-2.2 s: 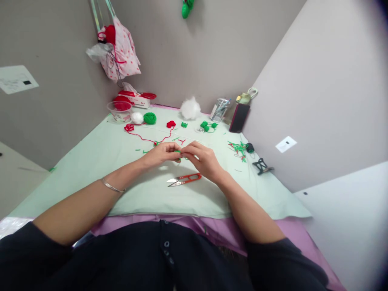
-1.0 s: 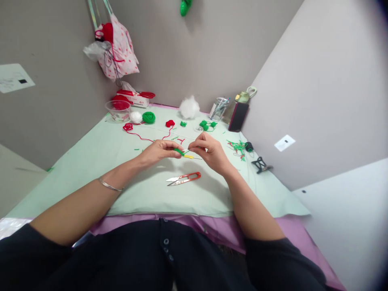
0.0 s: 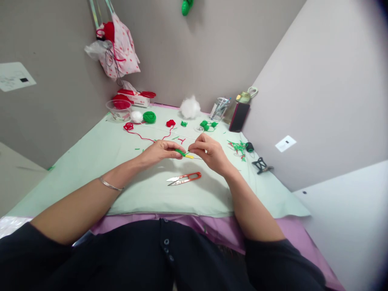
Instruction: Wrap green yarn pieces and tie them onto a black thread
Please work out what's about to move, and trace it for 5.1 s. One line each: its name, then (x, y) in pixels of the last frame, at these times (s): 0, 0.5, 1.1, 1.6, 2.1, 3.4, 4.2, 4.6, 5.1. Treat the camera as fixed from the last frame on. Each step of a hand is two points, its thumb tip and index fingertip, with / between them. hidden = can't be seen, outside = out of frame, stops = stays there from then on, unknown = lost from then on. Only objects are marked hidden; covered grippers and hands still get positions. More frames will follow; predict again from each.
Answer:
sewing needle: (187, 152) (184, 148) (197, 141) (193, 142) (189, 148) (186, 152) (183, 150) (209, 132) (188, 146)
right hand: (192, 149)/(188, 152) (189, 148)/(184, 148) (200, 137)/(198, 141) (196, 142)/(194, 143) (193, 146)/(189, 147) (192, 149)/(187, 151) (185, 150)/(184, 152) (210, 132)/(209, 135) (193, 145)/(189, 146)

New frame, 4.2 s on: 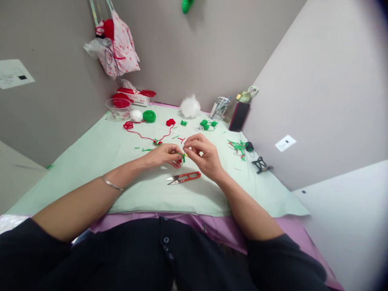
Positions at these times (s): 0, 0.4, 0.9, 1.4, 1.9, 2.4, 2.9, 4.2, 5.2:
small green crocheted piece: (184, 158) (182, 154) (181, 150) (181, 150) (181, 151) (181, 151) (182, 152) (182, 155) (183, 150)
sewing needle: (184, 150) (210, 131) (188, 145) (187, 147) (187, 148) (188, 147) (186, 149) (207, 132) (189, 145)
left hand: (187, 156)/(182, 158) (184, 154)/(182, 153) (183, 151)/(181, 147) (181, 152)/(182, 148) (181, 153)/(182, 150) (182, 153)/(182, 150) (181, 154)/(182, 151) (185, 158)/(182, 155) (182, 151)/(183, 149)
right hand: (185, 149)/(184, 151) (210, 131)/(209, 134) (193, 145)/(189, 146) (193, 145)/(189, 147) (192, 146)/(188, 148) (194, 146)/(189, 148) (191, 147)/(187, 149) (208, 132)/(206, 135) (193, 146)/(188, 147)

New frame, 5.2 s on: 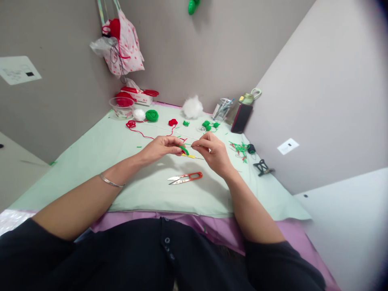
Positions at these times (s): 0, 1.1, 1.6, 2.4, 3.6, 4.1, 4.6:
sewing needle: (191, 145) (188, 150) (185, 144) (209, 131) (189, 148) (187, 149) (183, 150)
right hand: (195, 146)/(191, 148) (192, 149)/(189, 149) (188, 151)/(182, 145) (213, 131)/(210, 133) (193, 147)/(190, 150) (189, 150)/(187, 151) (186, 152)/(182, 153)

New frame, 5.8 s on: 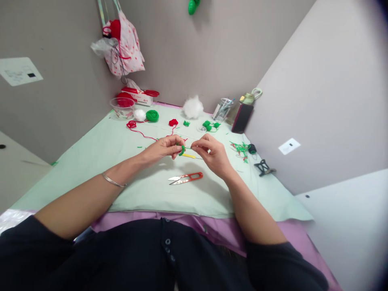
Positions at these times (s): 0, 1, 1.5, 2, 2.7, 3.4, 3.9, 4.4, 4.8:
sewing needle: (190, 147) (185, 145) (192, 144) (200, 141) (189, 149) stops
left hand: (185, 148)/(184, 148) (186, 152)/(184, 153) (187, 154)/(183, 156) (185, 148)/(182, 148) (184, 149)/(181, 151) (184, 143)/(184, 148) stops
right hand: (194, 147)/(191, 149) (189, 151)/(183, 148) (194, 146)/(191, 148) (201, 140)/(199, 142) (195, 146)/(190, 149) (193, 148)/(189, 149) (191, 148)/(191, 149) (190, 147)/(191, 148) (188, 150)/(189, 152)

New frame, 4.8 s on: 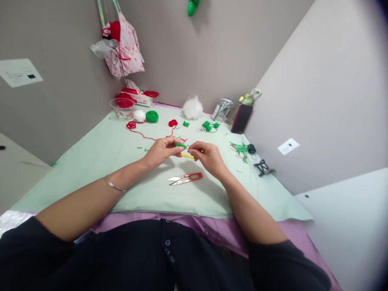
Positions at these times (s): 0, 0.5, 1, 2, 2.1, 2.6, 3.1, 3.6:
small green crocheted piece: (181, 145) (182, 154) (184, 158) (184, 152) (181, 150) (182, 148) (177, 143) (178, 143)
red-handled thread snips: (187, 179) (187, 179) (187, 179) (187, 179) (187, 179) (187, 179) (187, 174) (194, 147)
left hand: (186, 149)/(184, 148) (190, 158)/(185, 159) (189, 165)/(190, 165) (186, 153)/(186, 153) (185, 151)/(184, 150) (185, 149)/(181, 148) (181, 146)/(180, 142) (181, 146)/(182, 140)
right hand: (188, 151)/(188, 153) (186, 155)/(185, 158) (194, 142)/(194, 146) (196, 142)/(194, 142) (191, 146)/(190, 149) (185, 153)/(185, 154) (186, 177)/(184, 175) (192, 144)/(188, 150)

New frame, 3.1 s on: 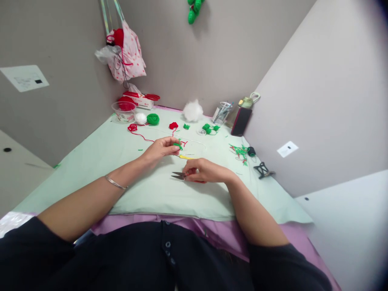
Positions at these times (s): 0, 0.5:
red-handled thread snips: (187, 176) (194, 149)
right hand: (186, 179)/(185, 177) (192, 146)/(188, 152)

